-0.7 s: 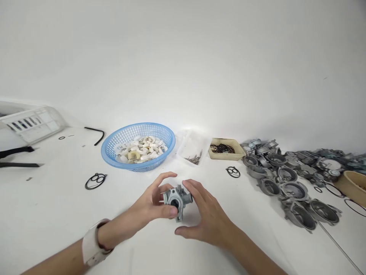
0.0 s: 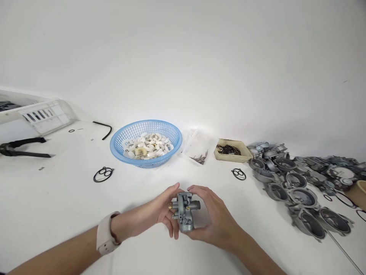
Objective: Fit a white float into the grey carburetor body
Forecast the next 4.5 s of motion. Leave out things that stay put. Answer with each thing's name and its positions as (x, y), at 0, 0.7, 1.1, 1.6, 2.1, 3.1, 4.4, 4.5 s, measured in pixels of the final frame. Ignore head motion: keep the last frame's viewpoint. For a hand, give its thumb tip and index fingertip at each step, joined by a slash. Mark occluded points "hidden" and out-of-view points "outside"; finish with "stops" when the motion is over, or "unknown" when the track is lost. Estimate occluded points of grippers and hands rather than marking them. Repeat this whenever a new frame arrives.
grey carburetor body: (185, 211) (186, 204) (185, 204) (188, 204) (188, 207) (188, 205) (184, 210) (184, 210)
left hand: (179, 184)/(191, 207) (181, 190)/(172, 206) (187, 228)/(180, 199) (177, 212)/(186, 190) (177, 208)/(181, 195) (180, 212)/(182, 196) (178, 220)/(190, 185) (178, 220)/(191, 186)
right hand: (187, 226)/(186, 192) (182, 231)/(189, 192) (190, 230)/(190, 196) (178, 174)/(177, 166) (143, 151)/(142, 152) (187, 193)/(174, 190) (183, 210)/(179, 196) (182, 210)/(178, 195)

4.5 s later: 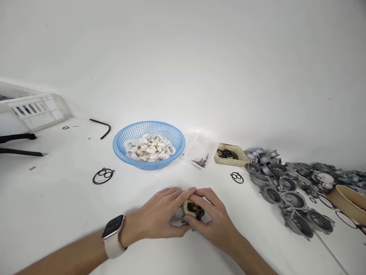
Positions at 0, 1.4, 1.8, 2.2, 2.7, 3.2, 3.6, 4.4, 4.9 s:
left hand: (183, 223)/(197, 189) (185, 218)/(189, 198) (187, 224)/(196, 198) (190, 223)/(192, 201) (191, 223)/(190, 203) (190, 215)/(194, 202) (187, 212)/(194, 198) stops
right hand: (189, 213)/(185, 197) (189, 211)/(188, 201) (205, 182)/(202, 178) (196, 162)/(198, 160) (196, 159)/(198, 161) (198, 196)/(198, 201) stops

